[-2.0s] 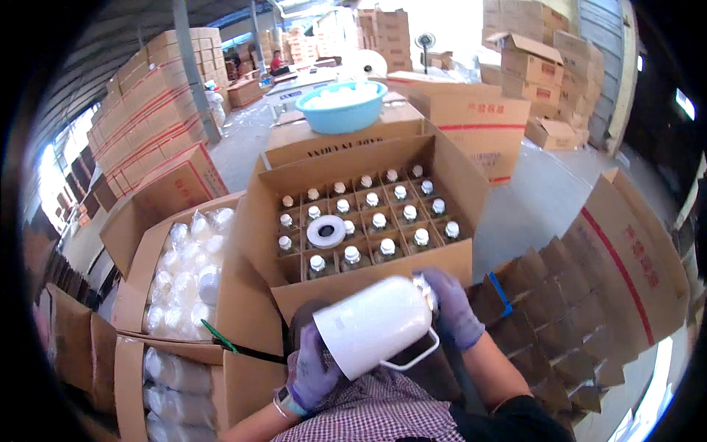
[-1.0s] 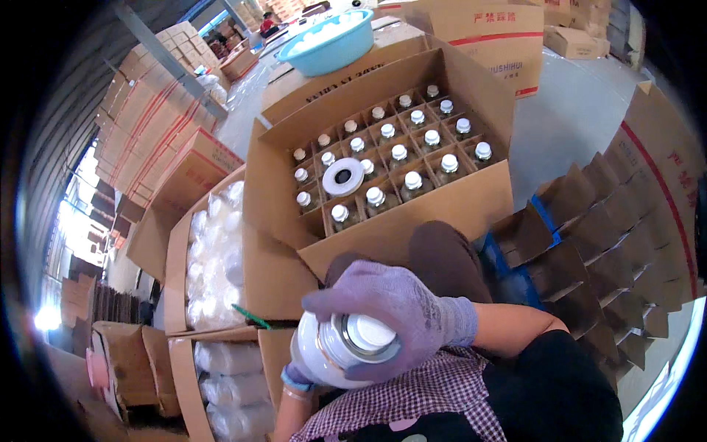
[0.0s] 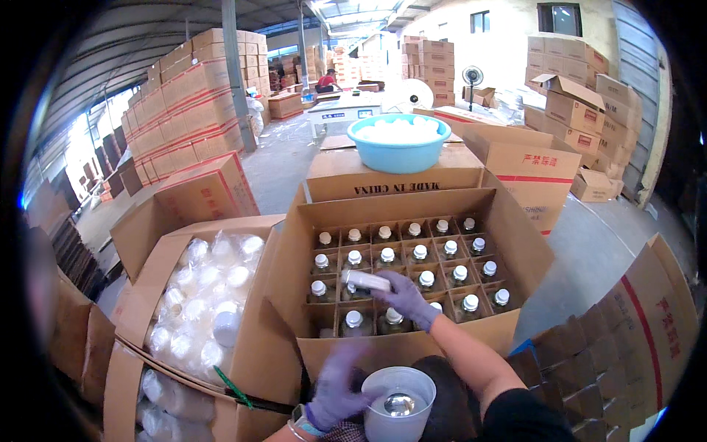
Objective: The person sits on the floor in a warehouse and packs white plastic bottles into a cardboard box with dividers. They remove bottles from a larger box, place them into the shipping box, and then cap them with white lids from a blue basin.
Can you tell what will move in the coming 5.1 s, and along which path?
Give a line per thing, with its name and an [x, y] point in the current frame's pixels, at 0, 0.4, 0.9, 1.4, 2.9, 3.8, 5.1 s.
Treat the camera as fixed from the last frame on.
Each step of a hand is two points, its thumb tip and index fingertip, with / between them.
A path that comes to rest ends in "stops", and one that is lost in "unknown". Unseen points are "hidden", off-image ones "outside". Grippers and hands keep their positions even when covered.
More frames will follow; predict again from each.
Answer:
white thermos jug with handle: [398, 409] [403, 429] [400, 415] [410, 428] [401, 423] [397, 420] [391, 436]
white ring-shaped thermos base: [367, 281] [392, 399] [403, 371] [410, 380] [386, 339] [395, 388] [386, 396]
left hand: [391, 397]/[369, 343] [380, 423]/[386, 389] [385, 375]/[393, 373] [426, 416]/[421, 387] [403, 353]/[371, 306] [380, 399]/[393, 385] [379, 358]/[374, 345]
right hand: [373, 301]/[372, 283] [409, 406]/[395, 388] [424, 373]/[414, 372] [419, 365]/[404, 374] [392, 325]/[391, 293] [429, 394]/[410, 385] [416, 411]/[394, 399]

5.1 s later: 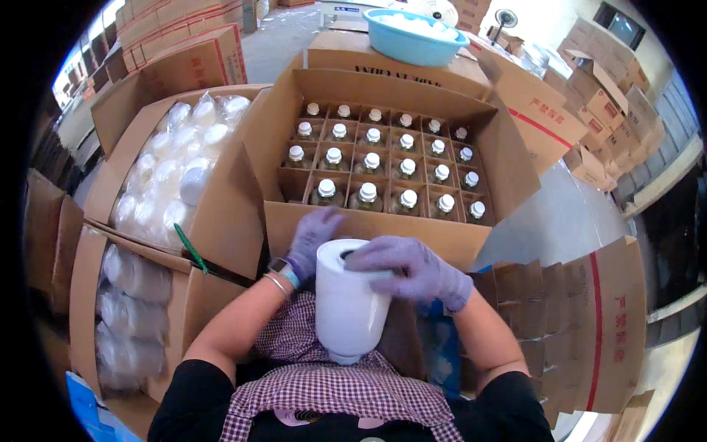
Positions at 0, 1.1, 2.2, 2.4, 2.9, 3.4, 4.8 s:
white thermos jug with handle: [351, 304] [344, 351] [343, 316] [344, 330] [335, 326] [352, 343] [359, 299]
white ring-shaped thermos base: [351, 256] [366, 321] [353, 279] [352, 281] [349, 288] [376, 328] [379, 257]
green-handled pronged tool: [191, 249] [191, 249] [191, 249] [193, 248] [299, 209] [402, 306] [472, 230]
left hand: [343, 233]/[341, 218] [325, 343]/[351, 299] [334, 321]/[321, 283] [343, 328]/[336, 289] [296, 316]/[314, 291] [317, 322]/[343, 305] [217, 182]/[189, 177]
right hand: [378, 287]/[357, 268] [364, 324]/[340, 290] [288, 256]/[276, 218] [194, 243]/[217, 238] [305, 249]/[292, 229] [423, 337]/[416, 336] [364, 280]/[337, 243]

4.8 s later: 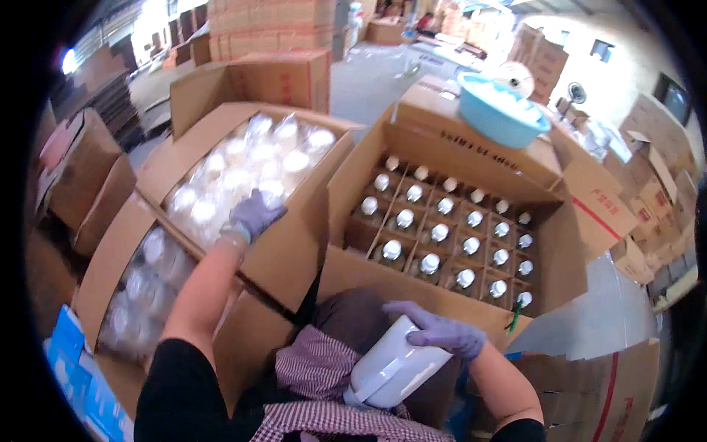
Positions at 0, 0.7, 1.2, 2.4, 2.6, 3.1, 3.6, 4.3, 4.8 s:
white thermos jug with handle: [398, 365] [467, 374] [464, 386] [401, 366] [397, 367] [396, 356] [396, 356] [396, 348] [536, 375]
white ring-shaped thermos base: [429, 331] [513, 400] hidden [427, 342] [424, 341] [423, 328] [422, 314] hidden hidden
white cup-shaped thermos lid: [271, 196] [344, 309] [403, 404] [364, 398] [364, 398] [372, 400] [372, 400] [368, 401] [510, 415]
clear plastic bag: hidden hidden hidden [116, 341] [120, 339] [371, 217] [451, 202] [409, 331] [542, 382]
left hand: [284, 210]/[255, 195] [336, 312]/[351, 262] [412, 419]/[434, 395] [116, 311]/[98, 323] [123, 315]/[119, 325] [239, 36]/[348, 8] [406, 220]/[404, 196] [360, 359]/[359, 345] [472, 429]/[484, 422]
right hand: [408, 349]/[391, 308] [502, 410]/[522, 356] [517, 380]/[489, 360] [431, 346]/[414, 312] [425, 343]/[409, 310] [329, 340]/[390, 279] [465, 256]/[478, 231] [396, 408]/[403, 391] [496, 407]/[526, 401]

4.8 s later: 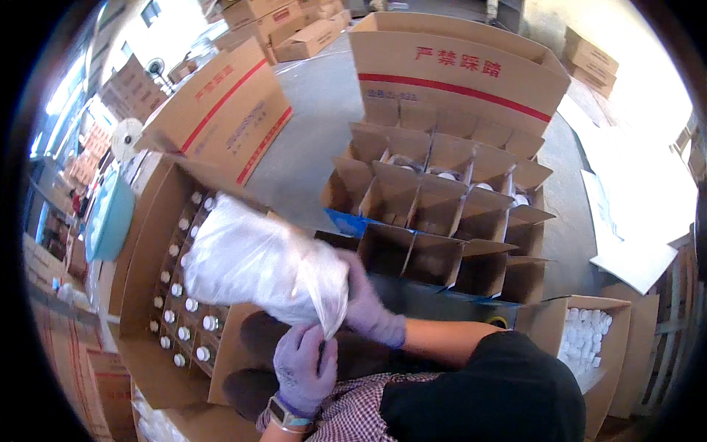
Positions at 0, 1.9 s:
right hand: [310, 311]/[328, 254] outside/[189, 436]

